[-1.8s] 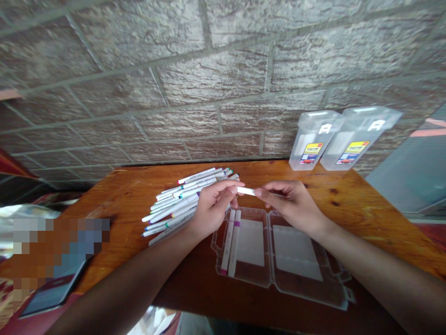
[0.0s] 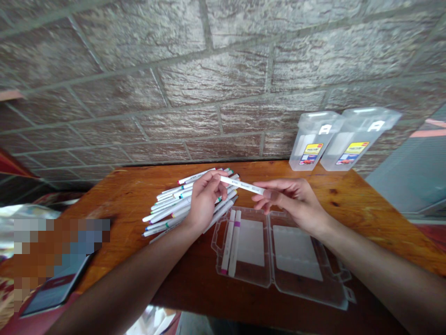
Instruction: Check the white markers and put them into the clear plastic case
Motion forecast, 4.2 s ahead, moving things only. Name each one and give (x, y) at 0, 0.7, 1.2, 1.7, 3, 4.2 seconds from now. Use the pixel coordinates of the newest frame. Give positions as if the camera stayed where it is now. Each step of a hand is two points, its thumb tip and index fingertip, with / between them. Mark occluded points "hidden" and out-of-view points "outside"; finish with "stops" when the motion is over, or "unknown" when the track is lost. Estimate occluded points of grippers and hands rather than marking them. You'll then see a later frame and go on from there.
white marker with grey end: (244, 185) (244, 186) (244, 186) (239, 189) (239, 190) (256, 209)
left hand: (223, 175)/(228, 176) (222, 175)/(229, 175) (222, 174)/(229, 174) (223, 173)/(230, 172) (234, 177)/(237, 184) (253, 213)/(261, 203)
right hand: (262, 193)/(253, 186) (265, 194)/(253, 185) (266, 193)/(254, 187) (253, 206)/(246, 198) (257, 204)/(247, 199) (251, 212)/(242, 206)

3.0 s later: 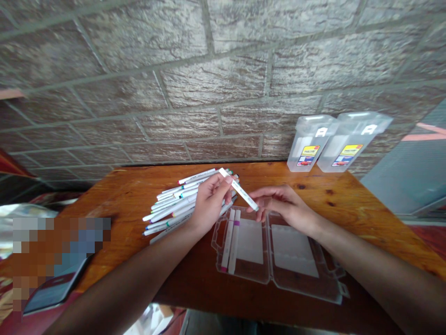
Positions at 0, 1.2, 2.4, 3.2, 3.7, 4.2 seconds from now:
white marker with grey end: (239, 190) (255, 207) (255, 215) stops
left hand: (234, 176)/(237, 183) (252, 212)/(261, 201) (255, 218)/(261, 208) stops
right hand: (256, 203)/(246, 198) (250, 211)/(242, 205) (251, 213)/(243, 209) stops

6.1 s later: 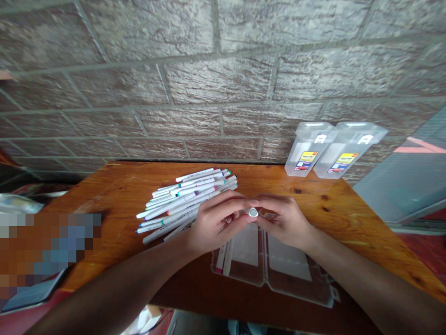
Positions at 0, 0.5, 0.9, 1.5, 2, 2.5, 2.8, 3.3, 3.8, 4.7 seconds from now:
white marker with grey end: (252, 213) (253, 214) (249, 202) (244, 212) (248, 207) (254, 214) (254, 214) (253, 209) (259, 210) (247, 227)
left hand: (253, 218)/(257, 207) (254, 218)/(258, 208) (250, 207)/(252, 202) (252, 198)/(245, 182) (250, 210)/(260, 201) (259, 224)/(265, 209) (259, 224)/(265, 208) (259, 223)/(265, 210) (262, 239)/(270, 224) (233, 203)/(231, 210)
right hand: (248, 216)/(242, 212) (249, 216)/(242, 212) (247, 217)/(241, 213) (257, 207)/(249, 183) (253, 206)/(242, 200) (252, 210)/(241, 206) (253, 210)/(241, 206) (254, 209)/(243, 196) (254, 193)/(251, 185) (240, 210)/(245, 199)

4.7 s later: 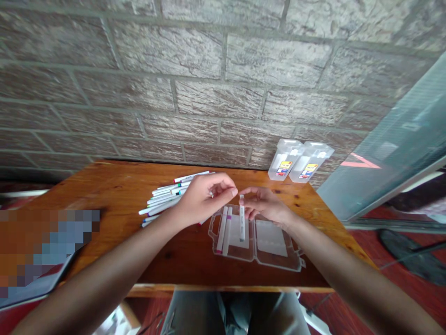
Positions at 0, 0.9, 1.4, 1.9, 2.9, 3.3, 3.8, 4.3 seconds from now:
white marker with grey end: (242, 218) (235, 226) (234, 229) (242, 225) (244, 223) (243, 224) stops
left hand: (238, 195)/(235, 200) (232, 255)/(230, 250) (230, 256)/(231, 255) (240, 251)/(239, 250) (245, 251)/(242, 254) (246, 250)/(244, 253) (233, 186)/(234, 189) (180, 173)/(183, 175)
right hand: (237, 203)/(240, 196) (231, 215)/(234, 211) (230, 217)/(234, 220) (236, 215)/(241, 215) (239, 214)/(243, 214) (239, 215)/(241, 212) (250, 195)/(251, 200) (258, 188)/(259, 194)

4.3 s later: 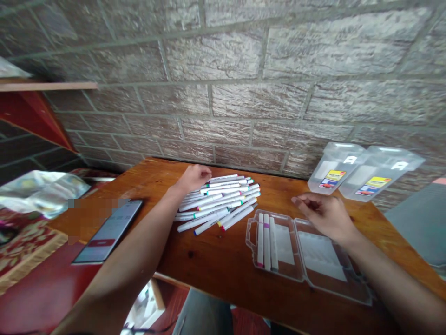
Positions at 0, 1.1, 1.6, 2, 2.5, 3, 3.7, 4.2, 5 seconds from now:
white marker with thin dark band: hidden hidden hidden hidden (207, 173) (255, 178) (288, 202) (291, 211) (285, 209)
left hand: (209, 174)/(211, 176) (201, 185)/(207, 181) (194, 189)/(201, 188) unknown
right hand: (294, 199)/(295, 206) (290, 203)/(293, 212) (290, 204)/(292, 212) (290, 204)/(293, 213) (289, 204)/(292, 213) (295, 197)/(292, 202) (300, 196)/(296, 194) (288, 204)/(282, 215) (293, 211)/(292, 213)

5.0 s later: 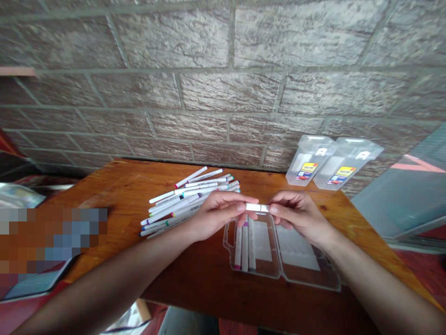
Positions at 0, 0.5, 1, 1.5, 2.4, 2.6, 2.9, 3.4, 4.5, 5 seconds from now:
white marker with thin dark band: (259, 207) (259, 215) (259, 215) (259, 214) (259, 217) (258, 219) (259, 217) (258, 214) (259, 218) (258, 218)
left hand: (247, 208)/(258, 202) (249, 210)/(256, 213) (251, 215)/(255, 214) (253, 227)/(256, 213) (247, 214)/(255, 215) (248, 215)/(254, 216) (249, 222)/(256, 216) (252, 228)/(255, 211) (247, 215)/(254, 215) (249, 219)/(254, 217)
right hand: (267, 208)/(268, 210) (267, 214)/(270, 215) (266, 214)/(271, 218) (267, 213)/(273, 219) (267, 220)/(273, 217) (266, 221)/(272, 218) (266, 220)/(272, 218) (266, 216)/(274, 219) (266, 220)/(273, 218) (266, 220)/(273, 218)

